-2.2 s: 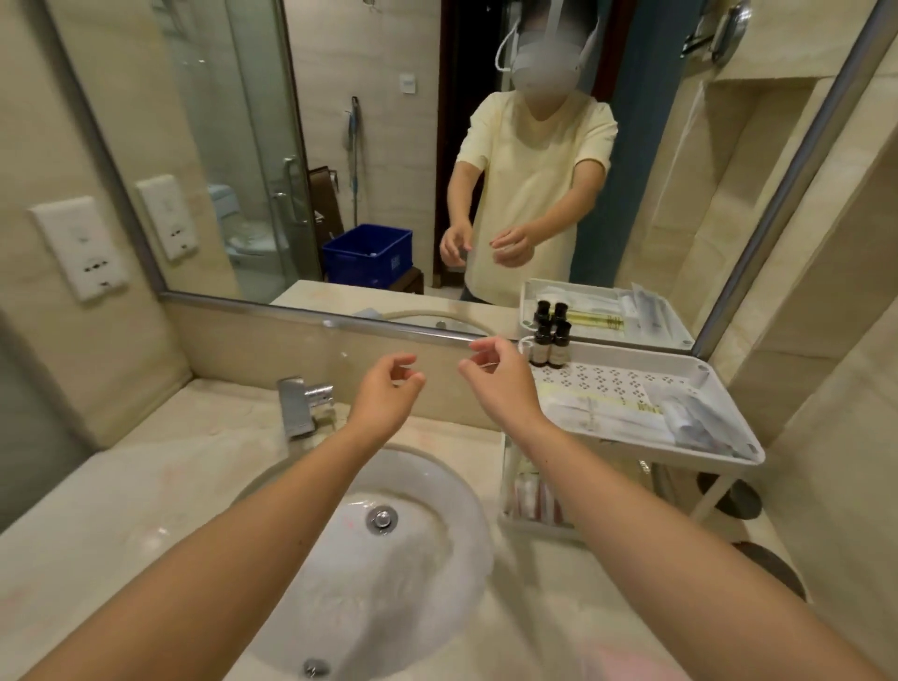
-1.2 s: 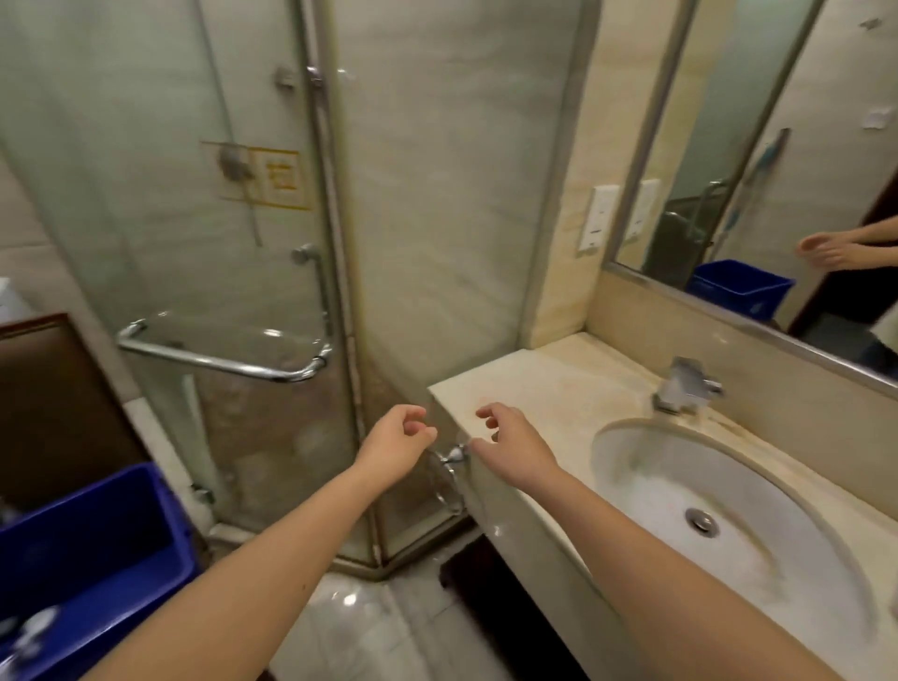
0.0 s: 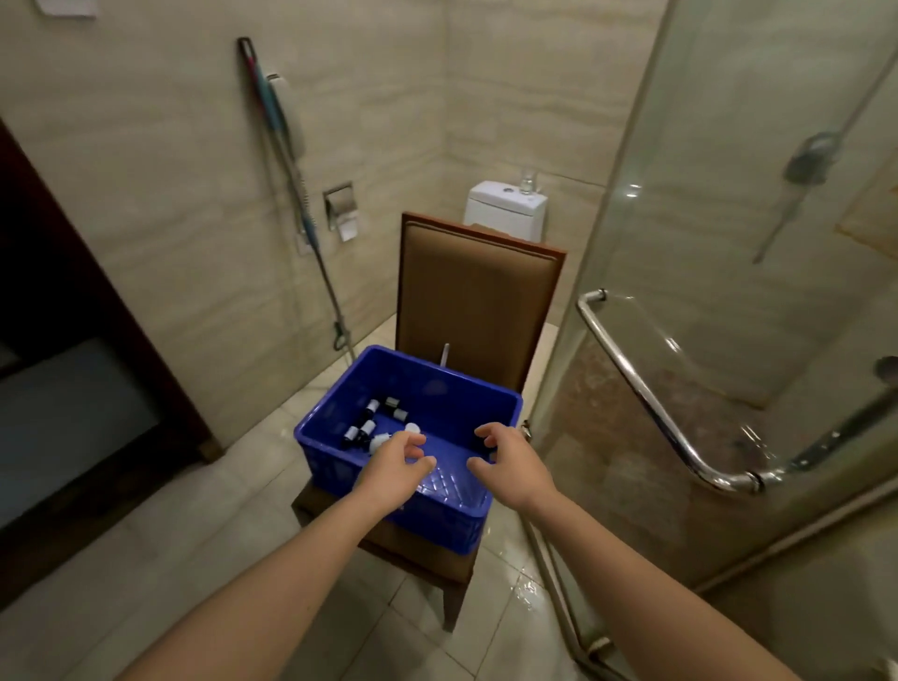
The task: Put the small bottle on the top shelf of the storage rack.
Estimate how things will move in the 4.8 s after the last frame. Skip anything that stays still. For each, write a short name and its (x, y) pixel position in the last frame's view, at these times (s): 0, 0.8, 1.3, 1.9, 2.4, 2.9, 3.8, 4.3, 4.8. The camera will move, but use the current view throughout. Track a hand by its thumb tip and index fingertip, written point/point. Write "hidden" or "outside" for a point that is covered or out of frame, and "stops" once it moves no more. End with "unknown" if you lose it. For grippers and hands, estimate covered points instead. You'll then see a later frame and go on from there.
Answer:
small dark bottle with beige label: (398, 414) (398, 414) (398, 414) (398, 414) (398, 414) (397, 413) (374, 416) stops
left hand: (432, 455)/(423, 436) (363, 404)/(359, 392) (342, 389)/(342, 382) (371, 404)/(366, 404) (386, 411)/(384, 411) (385, 411)/(379, 414) (370, 409)/(375, 408) (367, 410)/(372, 410) (373, 402)/(376, 405)
right hand: (471, 453)/(477, 424) (402, 400)/(410, 384) (380, 384)/(392, 374) (394, 398)/(400, 393) (400, 408)/(405, 401) (394, 411)/(396, 410) (389, 408)/(380, 397) (396, 415)/(395, 413) (385, 414)/(390, 408)

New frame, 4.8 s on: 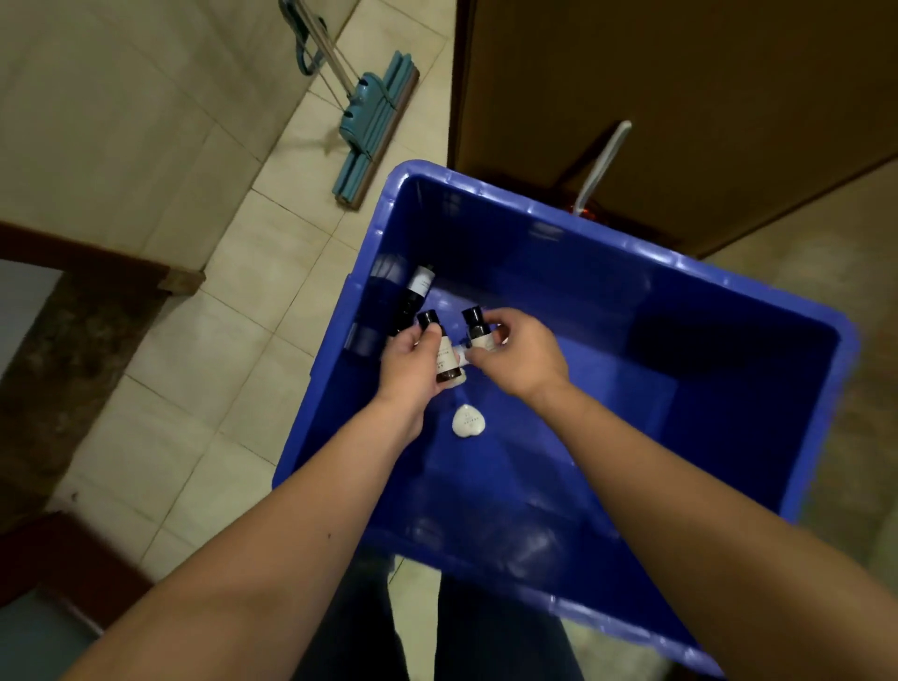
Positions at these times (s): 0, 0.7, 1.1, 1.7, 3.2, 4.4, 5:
small dark bottle with beige label: (442, 350) (491, 480) outside hidden hidden hidden hidden
small dark bottle with beige label: (480, 333) (573, 584) outside hidden hidden hidden hidden
left hand: (435, 324)/(443, 325) (507, 465)/(512, 450) outside unknown
right hand: (468, 349)/(473, 321) (564, 505)/(579, 545) unknown

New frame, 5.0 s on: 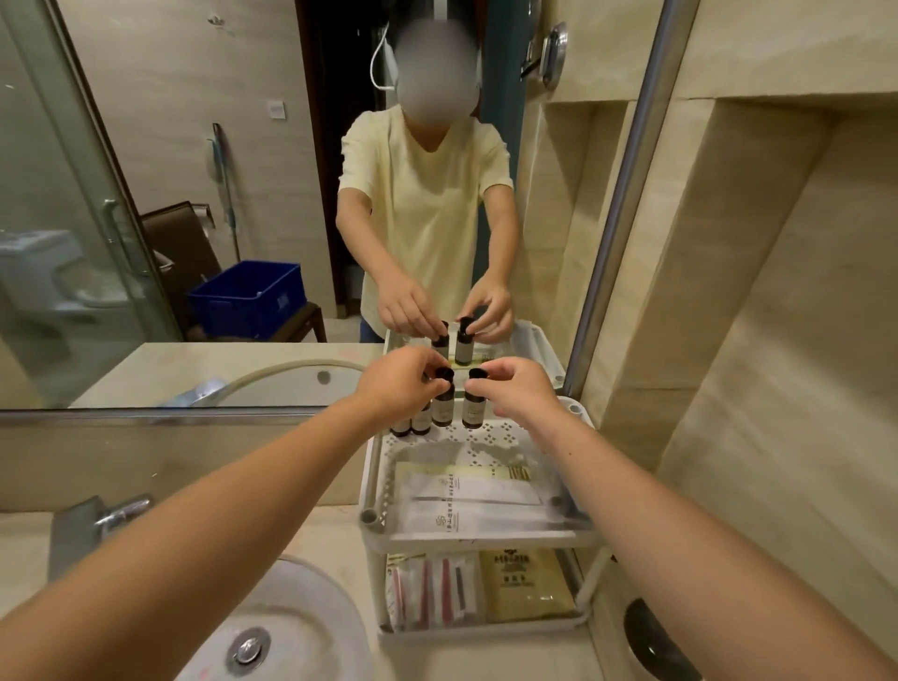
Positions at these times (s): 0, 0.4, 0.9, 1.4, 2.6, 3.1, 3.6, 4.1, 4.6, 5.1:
small dark bottle with beige label: (474, 400) (461, 400) (459, 403) hidden (319, 629) hidden hidden hidden hidden hidden
left hand: (450, 380)/(451, 365) (445, 386)/(448, 366) (439, 384)/(448, 361) (410, 400)/(408, 373) outside unknown
right hand: (462, 381)/(472, 370) (452, 390)/(464, 381) (456, 395)/(463, 376) (438, 412)/(440, 393) outside unknown

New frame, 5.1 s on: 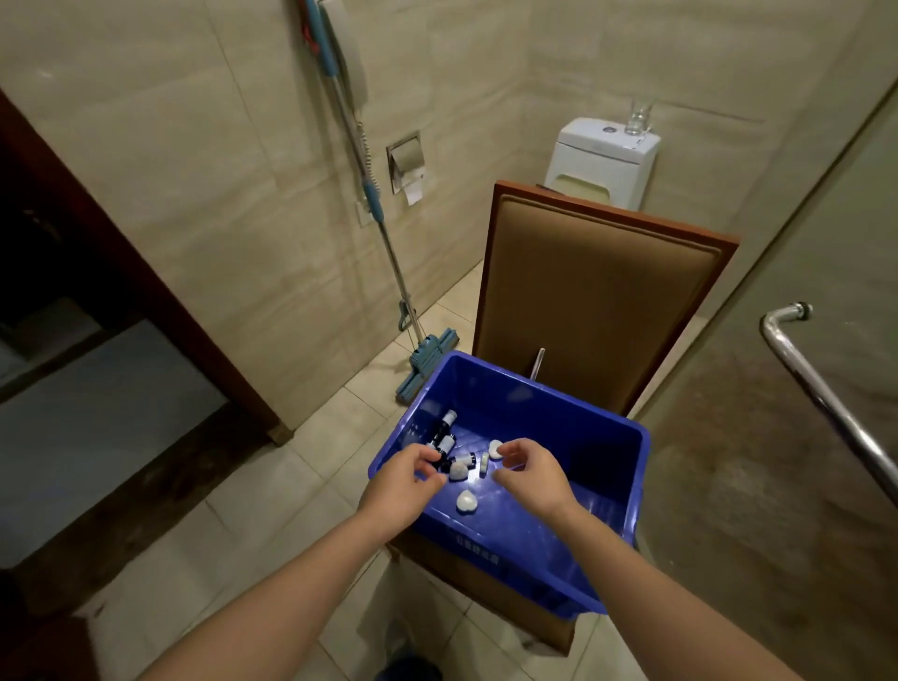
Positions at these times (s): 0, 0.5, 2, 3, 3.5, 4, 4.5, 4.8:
small dark bottle with white label: (464, 461) (464, 461) (455, 461) (440, 470) (438, 466) (460, 430) (474, 424) (475, 409)
small dark bottle with white label: (443, 447) (443, 447) (443, 447) (445, 455) (452, 454) (482, 438) (505, 436) (508, 432)
left hand: (444, 472)/(439, 455) (433, 453)/(431, 441) (446, 465)/(437, 461) (434, 454)/(434, 461) (435, 449)/(433, 456) (460, 414)/(463, 419) (479, 402)/(478, 409) (485, 388)/(485, 395)
right hand: (496, 472)/(497, 454) (477, 446)/(478, 430) (461, 458)/(459, 455) (453, 442)/(443, 440) (455, 451)/(458, 449) (476, 440)/(486, 430) (501, 423)/(505, 420) (506, 420)/(507, 412)

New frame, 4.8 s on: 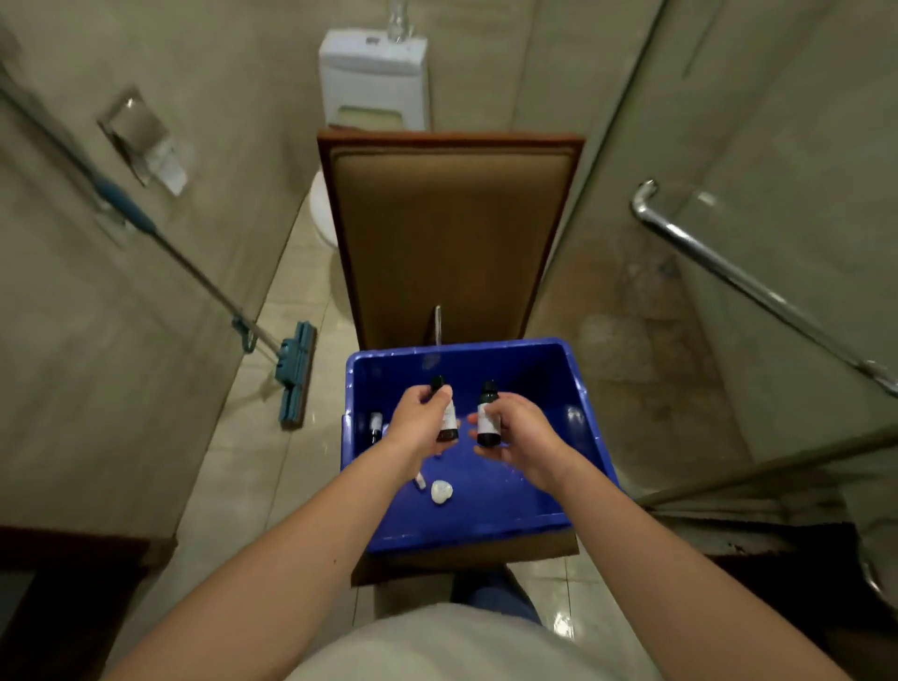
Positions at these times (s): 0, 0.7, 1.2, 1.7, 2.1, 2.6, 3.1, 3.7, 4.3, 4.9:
small dark bottle with white label: (445, 413) (716, 543) outside outside hidden hidden hidden hidden hidden hidden
small dark bottle with white label: (488, 417) (778, 595) outside outside hidden hidden hidden hidden hidden hidden
left hand: (448, 387)/(444, 392) (725, 498)/(710, 495) outside outside unknown
right hand: (487, 408)/(481, 399) (781, 559)/(741, 541) outside outside unknown

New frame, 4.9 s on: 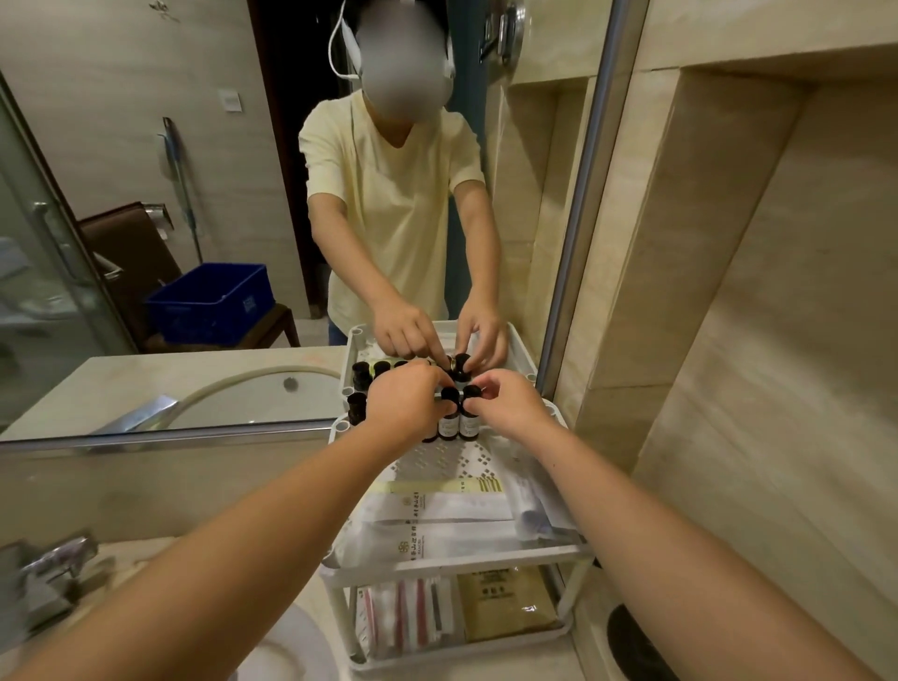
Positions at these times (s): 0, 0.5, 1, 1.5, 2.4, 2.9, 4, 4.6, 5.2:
small dark bottle with white label: (449, 417) (446, 416) (434, 437) (419, 465) hidden hidden hidden hidden hidden
small dark bottle with white label: (470, 416) (468, 415) (458, 436) (445, 465) hidden hidden hidden hidden hidden
left hand: (456, 395)/(456, 380) (447, 390)/(446, 358) (382, 425)/(374, 384) (125, 593)/(113, 544) unknown
right hand: (462, 400)/(465, 388) (478, 400)/(476, 375) (427, 407)/(427, 379) (168, 568)/(182, 501) unknown

